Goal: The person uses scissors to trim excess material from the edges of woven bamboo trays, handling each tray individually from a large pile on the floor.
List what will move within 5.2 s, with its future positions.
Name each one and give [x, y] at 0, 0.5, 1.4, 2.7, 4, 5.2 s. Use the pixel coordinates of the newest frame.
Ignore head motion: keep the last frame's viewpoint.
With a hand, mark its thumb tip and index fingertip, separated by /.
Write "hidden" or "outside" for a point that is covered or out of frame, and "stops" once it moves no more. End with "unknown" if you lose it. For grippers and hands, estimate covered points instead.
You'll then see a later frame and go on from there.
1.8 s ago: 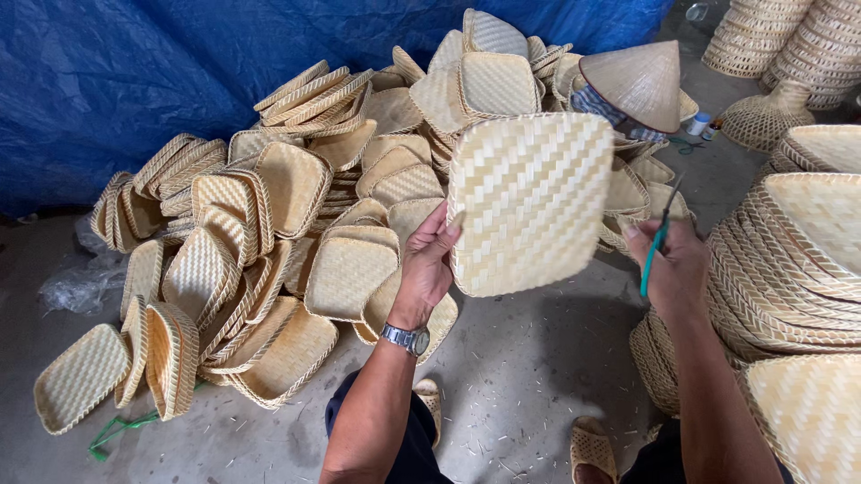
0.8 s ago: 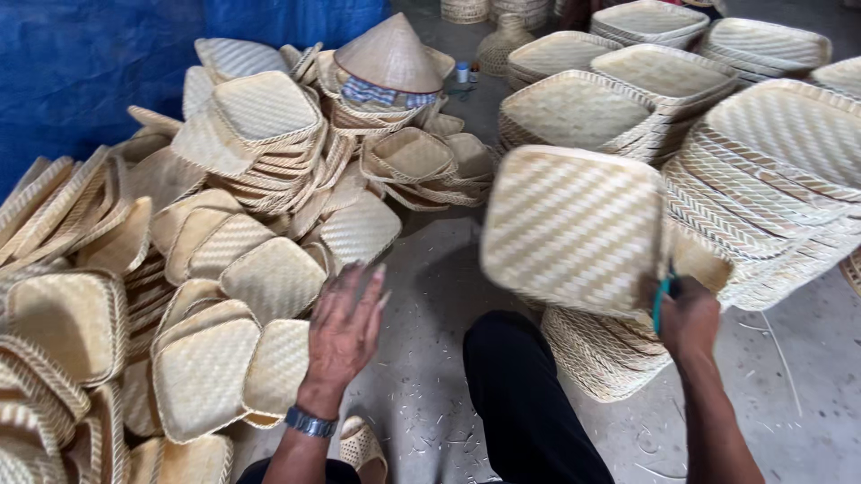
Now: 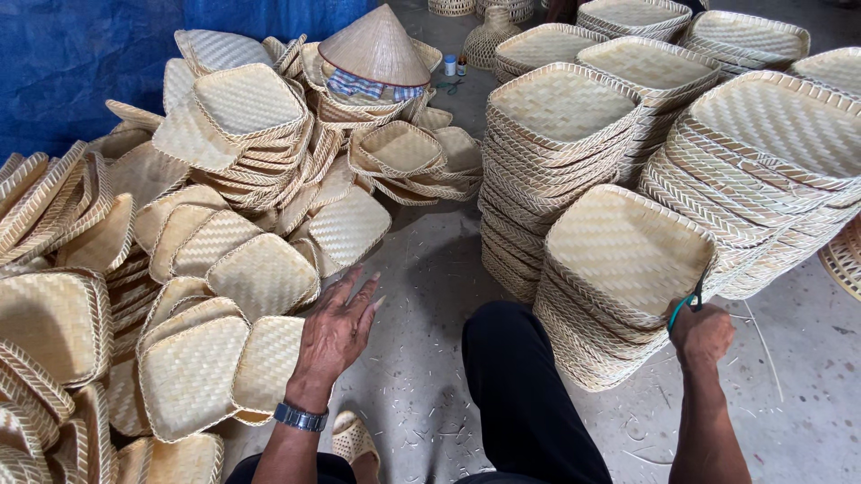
square woven bamboo tray: [630, 255] [543, 281] stops
square woven bamboo tray: [270, 363] [270, 363] [277, 366] [344, 240] [333, 202] [304, 223]
teal-handled scissors: [691, 300] [648, 282] [462, 337] [447, 225] [478, 204] [457, 224]
left hand: [378, 306]/[376, 275] [287, 348]/[276, 328] [259, 377]/[258, 390] [212, 288]/[169, 277] [347, 294]/[344, 261] [211, 290]/[234, 262]
right hand: [677, 304]/[692, 318] [624, 284]/[650, 301] [458, 340]/[475, 328] [423, 226]/[432, 230] [458, 203]/[455, 214] [429, 226]/[435, 224]

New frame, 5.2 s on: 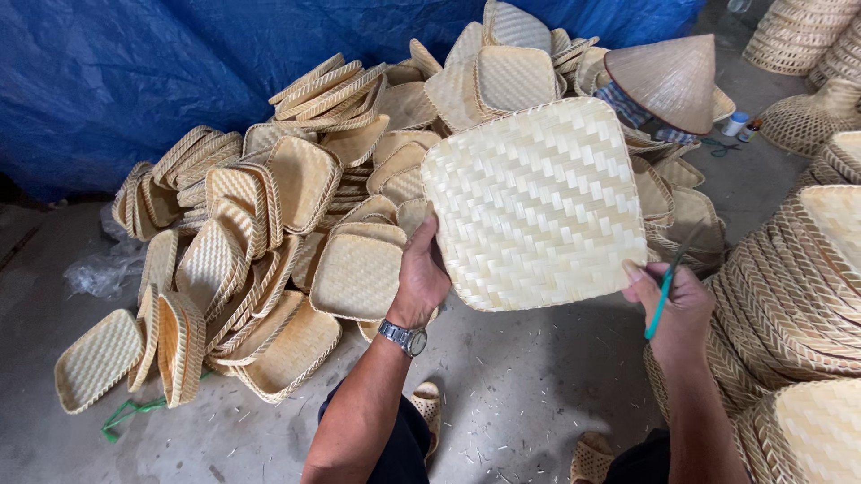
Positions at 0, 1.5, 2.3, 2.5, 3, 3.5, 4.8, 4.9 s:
square woven bamboo tray: [535, 204] [644, 266] outside outside outside outside hidden hidden
teal-handled scissors: [666, 284] [755, 336] outside outside outside outside [600, 379] [593, 378]
left hand: [428, 216]/[453, 204] [593, 357]/[619, 340] [575, 337]/[591, 323] [573, 346]/[585, 333] [569, 348]/[576, 333] [562, 348]/[569, 333] [345, 300]/[335, 319] [344, 300]/[333, 318]
right hand: [633, 269]/[639, 271] [736, 322]/[763, 346] outside outside outside outside [593, 374]/[612, 379] [588, 372]/[607, 379]

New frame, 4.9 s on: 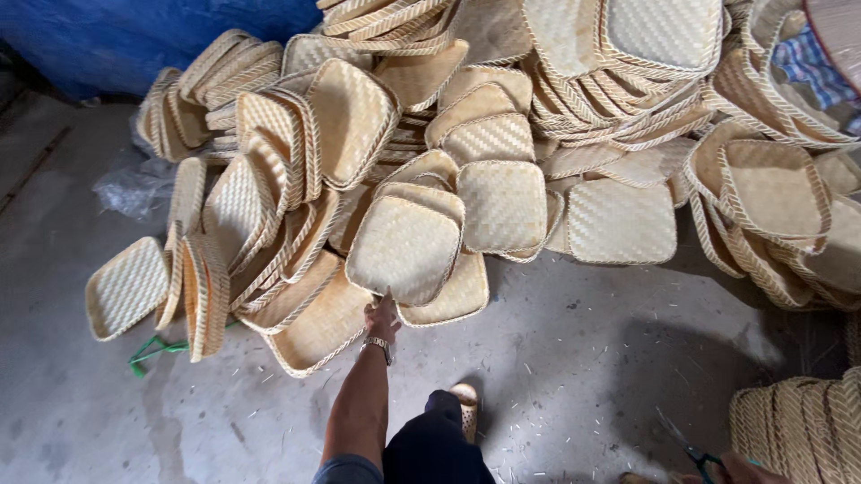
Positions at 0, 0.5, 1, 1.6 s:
square woven bamboo tray: [401, 250] [425, 291] [539, 240] [750, 302]
teal-handled scissors: [696, 453] [680, 446] [765, 415] outside
left hand: [392, 282]/[376, 296] [411, 322]/[399, 322] [455, 277]/[454, 253] [592, 303]/[537, 234]
right hand: [689, 444]/[715, 461] [681, 463]/[716, 475] [735, 411]/[749, 415] outside

